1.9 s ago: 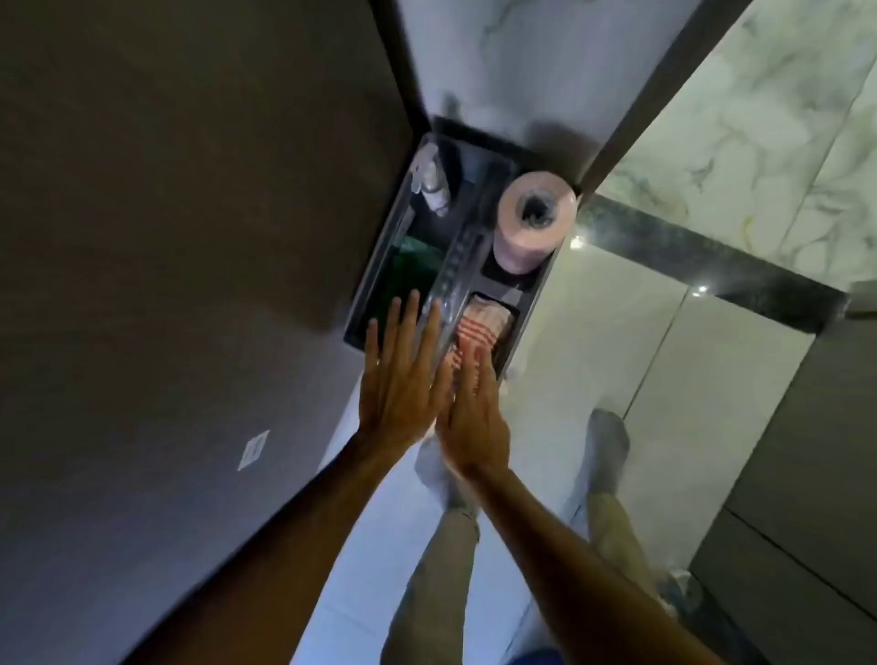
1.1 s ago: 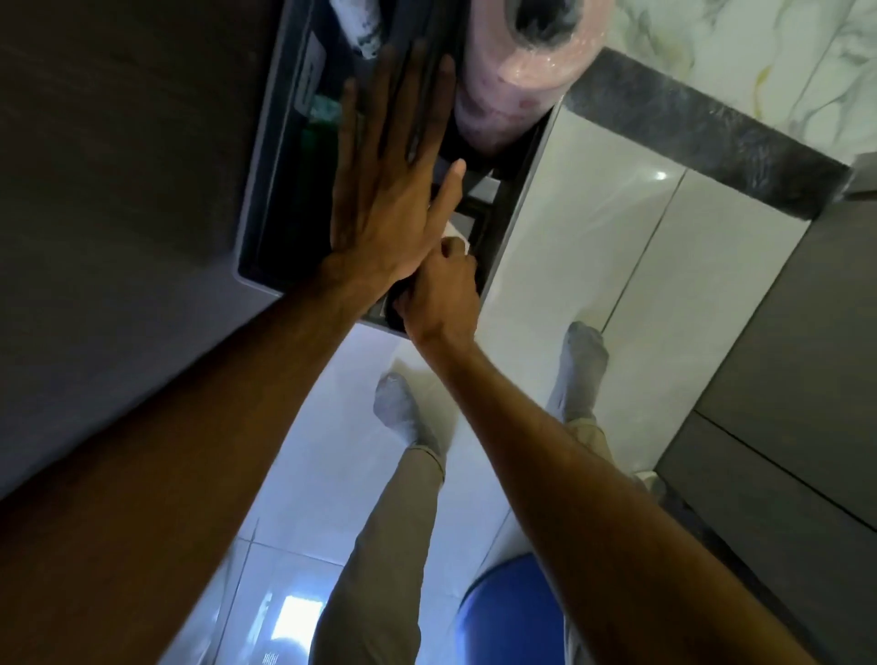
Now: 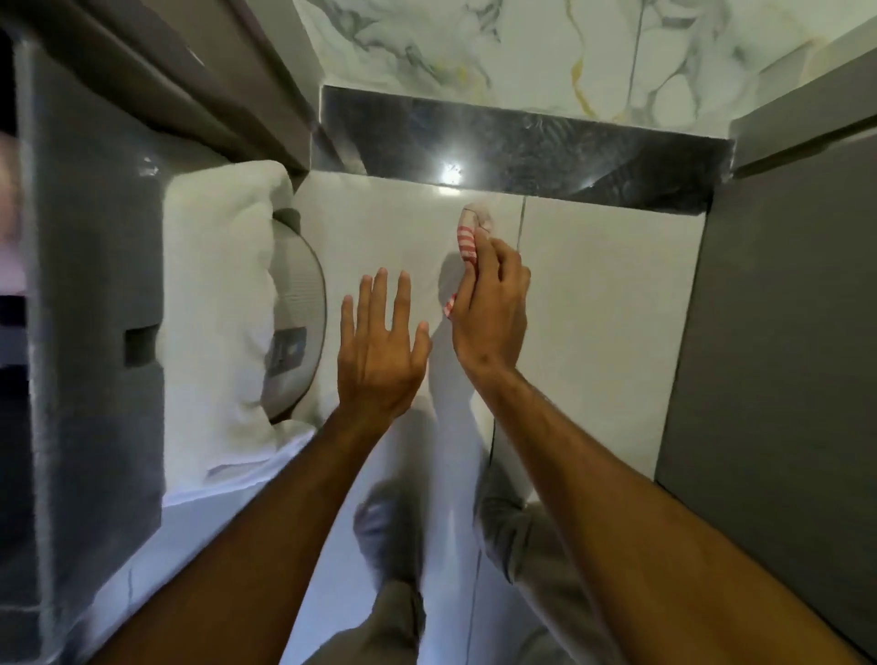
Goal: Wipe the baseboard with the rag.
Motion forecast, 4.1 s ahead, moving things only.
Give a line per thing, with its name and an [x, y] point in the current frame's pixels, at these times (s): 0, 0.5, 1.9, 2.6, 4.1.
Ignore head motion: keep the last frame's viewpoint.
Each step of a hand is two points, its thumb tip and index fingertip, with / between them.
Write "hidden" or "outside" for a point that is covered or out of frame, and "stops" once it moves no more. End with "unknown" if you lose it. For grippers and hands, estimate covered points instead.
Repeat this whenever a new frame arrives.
red and white striped rag: [469, 244] [449, 194] [450, 189] [460, 151] [537, 208]
left hand: [429, 321]/[400, 272] [426, 251]/[406, 210] [410, 252]/[388, 210] [414, 251]/[383, 207] [460, 263]/[448, 220]
right hand: [466, 253]/[490, 230] [429, 212]/[452, 180] [448, 213]/[457, 170] [440, 171]/[467, 134] [519, 230]/[545, 193]

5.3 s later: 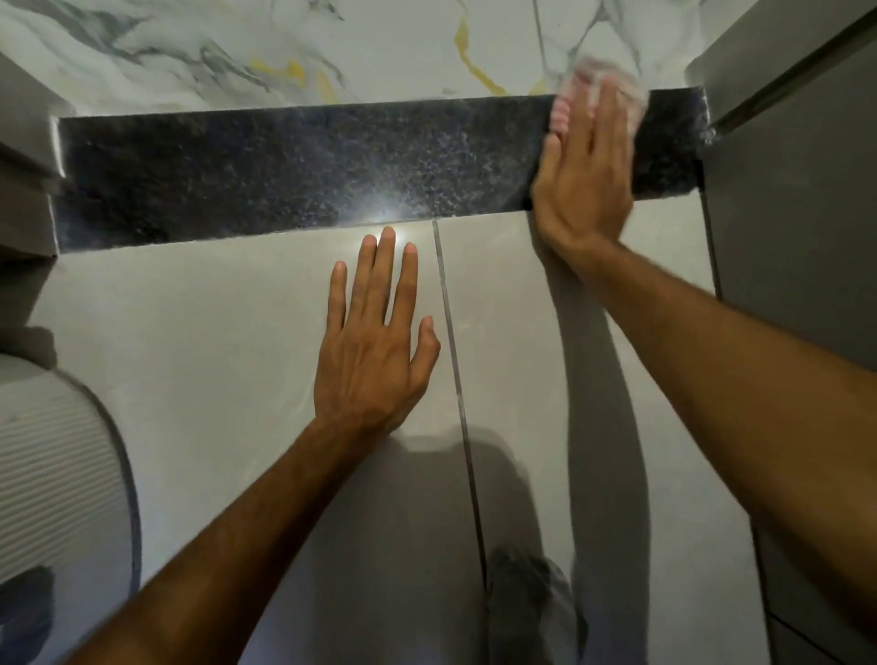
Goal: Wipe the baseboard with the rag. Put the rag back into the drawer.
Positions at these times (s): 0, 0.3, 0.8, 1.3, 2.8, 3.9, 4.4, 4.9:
red and white striped rag: [592, 104] [497, 209] [555, 206] [435, 163] [291, 92] [85, 144] [92, 184] hidden
left hand: [434, 313]/[405, 240] [431, 310]/[401, 237] [431, 311]/[401, 235] [408, 307]/[379, 237] [304, 358]/[251, 296] [238, 389]/[160, 338] [228, 393]/[150, 347] unknown
right hand: [554, 134]/[602, 75] [492, 260]/[494, 191] [540, 250]/[559, 182] [422, 216]/[436, 147] [286, 141]/[285, 69] [74, 206]/[73, 123] [113, 266]/[81, 185] unknown

